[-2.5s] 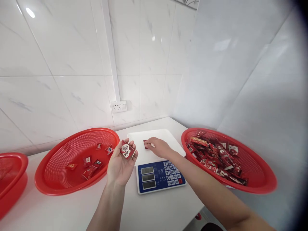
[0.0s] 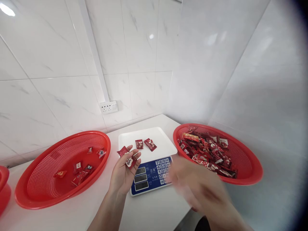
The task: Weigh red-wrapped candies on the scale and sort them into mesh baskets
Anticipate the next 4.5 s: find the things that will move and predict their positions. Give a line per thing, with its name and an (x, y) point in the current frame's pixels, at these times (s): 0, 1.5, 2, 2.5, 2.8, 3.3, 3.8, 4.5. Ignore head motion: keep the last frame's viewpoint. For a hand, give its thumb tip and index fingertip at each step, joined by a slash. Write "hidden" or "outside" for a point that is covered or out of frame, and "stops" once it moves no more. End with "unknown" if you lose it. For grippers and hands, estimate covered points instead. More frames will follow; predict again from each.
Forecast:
red candy packet with white circle: (129, 161) (156, 169) (147, 158) (140, 149) stops
left hand: (132, 152)/(131, 147) (156, 167)/(153, 175) (147, 155)/(143, 151) (141, 154)/(140, 148) (144, 156)/(142, 149) (148, 159)/(147, 152) stops
right hand: (172, 167)/(165, 160) (156, 158)/(160, 165) (154, 156)/(150, 151) (182, 140)/(178, 137) (194, 161)/(189, 154) (184, 152)/(183, 150) (193, 143)/(192, 141) (178, 138)/(183, 140)

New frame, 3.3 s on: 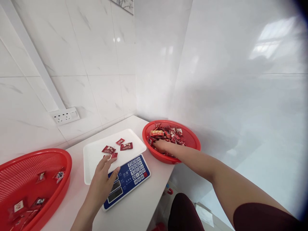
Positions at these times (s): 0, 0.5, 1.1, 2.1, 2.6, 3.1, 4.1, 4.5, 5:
red candy packet with gold label: hidden hidden (148, 135) (95, 160) stops
red candy packet with white lettering: hidden hidden hidden hidden hidden hidden (149, 129) (120, 157) (120, 157)
left hand: (117, 165)/(117, 158) (117, 165)/(117, 159) (119, 165)/(118, 158) (104, 159)/(93, 151) (126, 172)/(128, 162) (125, 170)/(127, 162) (131, 181)/(134, 170) (130, 184)/(134, 171) (137, 191)/(141, 175)
right hand: (153, 148)/(153, 147) (158, 138)/(157, 136) (144, 137)/(148, 138) (121, 153)/(125, 157) (134, 164)/(134, 167) (174, 146)/(170, 136) (148, 134)/(145, 128) (132, 143)/(129, 133) (159, 163)/(155, 159)

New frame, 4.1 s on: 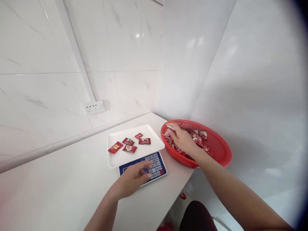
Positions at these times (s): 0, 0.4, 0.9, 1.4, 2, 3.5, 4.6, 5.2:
red mesh basket: hidden (12, 189) (12, 189) (8, 193) (47, 172) (54, 169) stops
red candy packet with white lettering: (169, 127) (138, 150) stops
left hand: (151, 174)/(154, 164) (150, 176)/(153, 165) (157, 184)/(160, 171) (74, 168)/(62, 162) (86, 171)/(76, 170) (122, 146)/(122, 144) (120, 149)/(123, 144) (115, 148)/(120, 142)
right hand: (169, 131)/(166, 125) (152, 138)/(150, 128) (180, 163)/(174, 157) (165, 181)/(164, 185) stops

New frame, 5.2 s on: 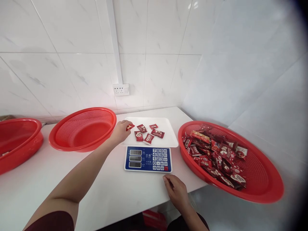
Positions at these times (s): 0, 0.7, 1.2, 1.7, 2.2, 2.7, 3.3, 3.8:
red candy packet with white circle: (139, 136) (139, 136) (139, 136) (139, 136) (139, 136) (139, 136) (139, 136) (127, 124)
red candy packet with gold label: (129, 127) (105, 124) (101, 126) (105, 126) (134, 130) (92, 138) stops
left hand: (127, 129)/(133, 125) (107, 126)/(109, 119) (103, 128)/(104, 122) (109, 127)/(109, 122) (134, 129)/(135, 121) (130, 132)/(130, 125) (142, 139)/(144, 133) (124, 128)/(128, 126)

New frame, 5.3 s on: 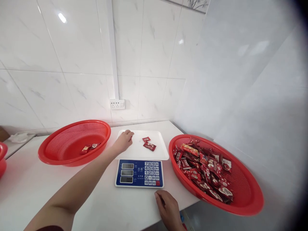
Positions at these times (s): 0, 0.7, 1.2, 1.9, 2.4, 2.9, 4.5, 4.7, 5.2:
dark red square candy packet: (131, 135) (81, 142) stops
dark red oblong candy packet: (150, 146) (150, 146) (144, 142) (132, 142) (120, 135) hidden hidden hidden hidden
left hand: (129, 139)/(133, 135) (150, 149)/(150, 139) (145, 142)/(144, 139) (134, 141)/(133, 139) (121, 136)/(121, 134) (117, 141)/(115, 135) (164, 210)/(165, 214) stops
right hand: (157, 194)/(155, 197) (157, 194)/(154, 197) (157, 195)/(155, 198) (157, 195)/(154, 198) (157, 196)/(154, 199) (157, 194)/(154, 197) (201, 166)/(203, 160) (199, 170)/(205, 157) (206, 164)/(207, 163)

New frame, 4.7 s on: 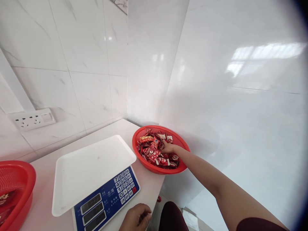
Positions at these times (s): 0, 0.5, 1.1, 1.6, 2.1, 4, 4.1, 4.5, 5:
red and black candy packet: hidden hidden (161, 135) (109, 163) stops
dark red and white candy packet: hidden hidden hidden (113, 146) (96, 163) stops
red candy packet with white lettering: hidden hidden hidden hidden (106, 147) (99, 167) stops
bright red candy packet with round logo: hidden hidden hidden hidden (105, 152) (92, 175) stops
right hand: (160, 154)/(159, 141) (162, 146)/(161, 145) (156, 137)/(157, 135) (111, 149)/(113, 143) (97, 150)/(99, 148) unknown

